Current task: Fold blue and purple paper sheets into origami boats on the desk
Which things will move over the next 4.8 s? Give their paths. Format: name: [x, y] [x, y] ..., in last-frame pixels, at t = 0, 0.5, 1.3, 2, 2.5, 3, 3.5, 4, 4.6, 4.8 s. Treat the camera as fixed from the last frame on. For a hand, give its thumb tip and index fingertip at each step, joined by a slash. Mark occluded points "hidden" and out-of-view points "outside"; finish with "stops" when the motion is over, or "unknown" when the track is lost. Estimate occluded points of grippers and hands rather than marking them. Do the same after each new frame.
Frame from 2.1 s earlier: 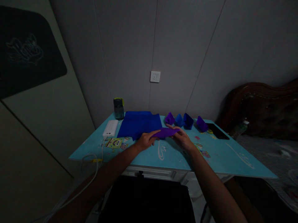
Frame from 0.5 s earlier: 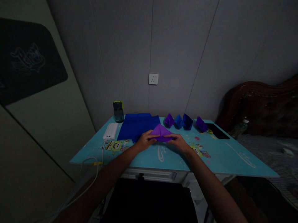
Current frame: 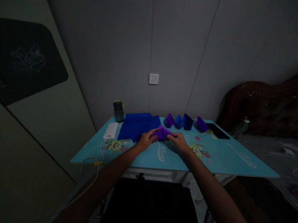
purple origami paper boat: [162, 133] [161, 131] [159, 135] [159, 127] stops
left hand: [157, 136]/[158, 130] [156, 134]/[156, 128] [159, 137]/[158, 139] [159, 125]/[160, 127] [154, 124]/[153, 119] [158, 129]/[158, 121] [159, 133]/[156, 121] [156, 128]/[157, 124] [155, 128]/[157, 127] [157, 130]/[159, 124]
right hand: [167, 136]/[166, 138] [170, 132]/[170, 132] [167, 135]/[164, 136] [167, 122]/[166, 134] [159, 131]/[158, 130] [161, 131]/[160, 126] [162, 131]/[162, 123] [165, 132]/[163, 124] [168, 131]/[162, 126] [169, 131]/[163, 126]

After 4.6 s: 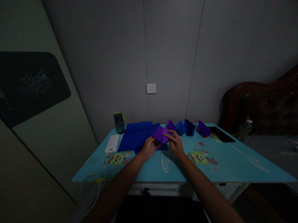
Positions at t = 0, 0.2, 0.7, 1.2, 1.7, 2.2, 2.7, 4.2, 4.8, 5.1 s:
purple origami paper boat: [161, 136] [162, 135] [160, 134] [162, 133] [159, 135] [161, 136] [161, 136] [161, 142] [162, 149] [163, 149]
left hand: [156, 138]/[158, 136] [158, 140]/[160, 133] [161, 141]/[159, 132] [163, 143]/[161, 133] [163, 142]/[161, 141] [163, 142]/[162, 144] [161, 140]/[161, 145] [165, 147]/[164, 142] [163, 147]/[162, 144] [163, 146]/[164, 143]
right hand: [169, 139]/[163, 135] [170, 139]/[163, 135] [168, 139]/[162, 134] [166, 137]/[167, 128] [163, 139]/[163, 139] [164, 139]/[163, 139] [164, 138]/[164, 143] [165, 137]/[163, 137] [162, 141]/[161, 142] [162, 140]/[161, 142]

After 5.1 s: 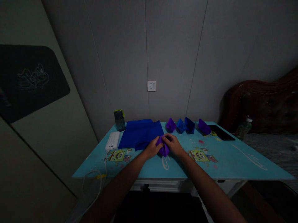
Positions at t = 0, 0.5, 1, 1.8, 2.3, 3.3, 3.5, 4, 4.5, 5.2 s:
purple origami paper boat: [163, 146] [164, 145] [165, 143] [168, 139] [168, 142] [167, 147] [168, 147] [169, 151] [170, 148] [169, 142]
left hand: [163, 144]/[164, 140] [163, 141]/[163, 141] [163, 139]/[162, 138] [164, 140]/[158, 139] [161, 139]/[162, 140] [167, 145]/[169, 147] [167, 146]/[170, 147] [171, 149]/[172, 149] [176, 147]/[176, 143] [173, 146]/[173, 145]
right hand: [162, 138]/[162, 139] [164, 136]/[164, 138] [169, 132]/[168, 134] [182, 129]/[179, 129] [177, 129]/[174, 129] [171, 131]/[168, 132] [171, 131]/[168, 132] [172, 130]/[169, 130] [179, 128]/[176, 128] [174, 128]/[171, 129]

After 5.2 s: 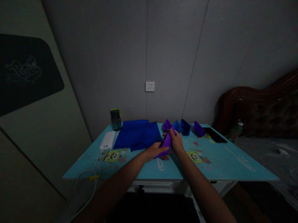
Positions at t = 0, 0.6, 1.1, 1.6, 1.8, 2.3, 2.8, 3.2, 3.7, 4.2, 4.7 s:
purple origami paper boat: [166, 144] [163, 137] [163, 137] [156, 134] [151, 132] [151, 131] [154, 130] [158, 129] [158, 132] stops
left hand: [170, 148]/[169, 147] [167, 143]/[166, 143] [168, 146]/[167, 145] [159, 135]/[162, 136] [153, 134]/[158, 136] [154, 134]/[157, 133] [150, 132]/[161, 135] [156, 135]/[158, 137] [157, 138]/[157, 136] [158, 138]/[158, 139] [158, 138]/[157, 139]
right hand: [171, 129]/[168, 131] [163, 135]/[160, 139] [162, 135]/[160, 138] [164, 134]/[162, 131] [161, 139]/[161, 136] [159, 141]/[158, 139] [159, 140]/[160, 142] [159, 140]/[159, 144] [158, 142]/[158, 147] stops

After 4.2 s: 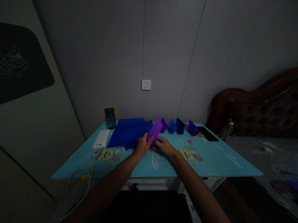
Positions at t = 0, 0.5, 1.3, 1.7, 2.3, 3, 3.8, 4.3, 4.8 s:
purple origami paper boat: [155, 131] [154, 131] [155, 130] [155, 129] [155, 129] [158, 132] [160, 135] [160, 136] [161, 138]
left hand: [153, 137]/[152, 137] [153, 136]/[152, 137] [153, 134]/[153, 136] [152, 133]/[152, 137] [152, 134]/[151, 138] [155, 137]/[154, 140] [158, 140]/[155, 142] [159, 141]/[155, 143] [160, 143]/[156, 145]
right hand: [153, 141]/[153, 145] [153, 140]/[153, 146] [152, 139]/[154, 148] [152, 139]/[155, 148] [152, 139]/[155, 148] [156, 135]/[158, 146] [160, 133]/[160, 142] [164, 131]/[162, 141] [168, 129]/[166, 140]

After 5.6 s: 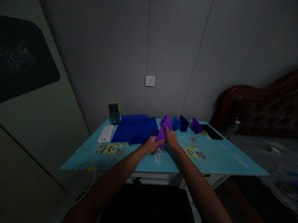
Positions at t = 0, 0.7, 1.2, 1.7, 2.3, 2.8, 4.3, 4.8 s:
purple origami paper boat: [163, 134] [172, 123] [152, 130] [156, 129] [155, 131] [158, 128] [163, 132] [162, 131]
left hand: [164, 140]/[163, 144] [159, 133]/[156, 127] [158, 133]/[159, 130] [155, 131]/[161, 132] [154, 130]/[155, 137] [151, 127]/[154, 135] [158, 133]/[157, 141] [156, 131]/[156, 141]
right hand: [166, 128]/[164, 138] [170, 127]/[171, 133] [158, 137]/[156, 129] [165, 128]/[167, 122] [161, 130]/[162, 138] [167, 128]/[165, 139] [167, 130]/[164, 137] [173, 127]/[168, 137]

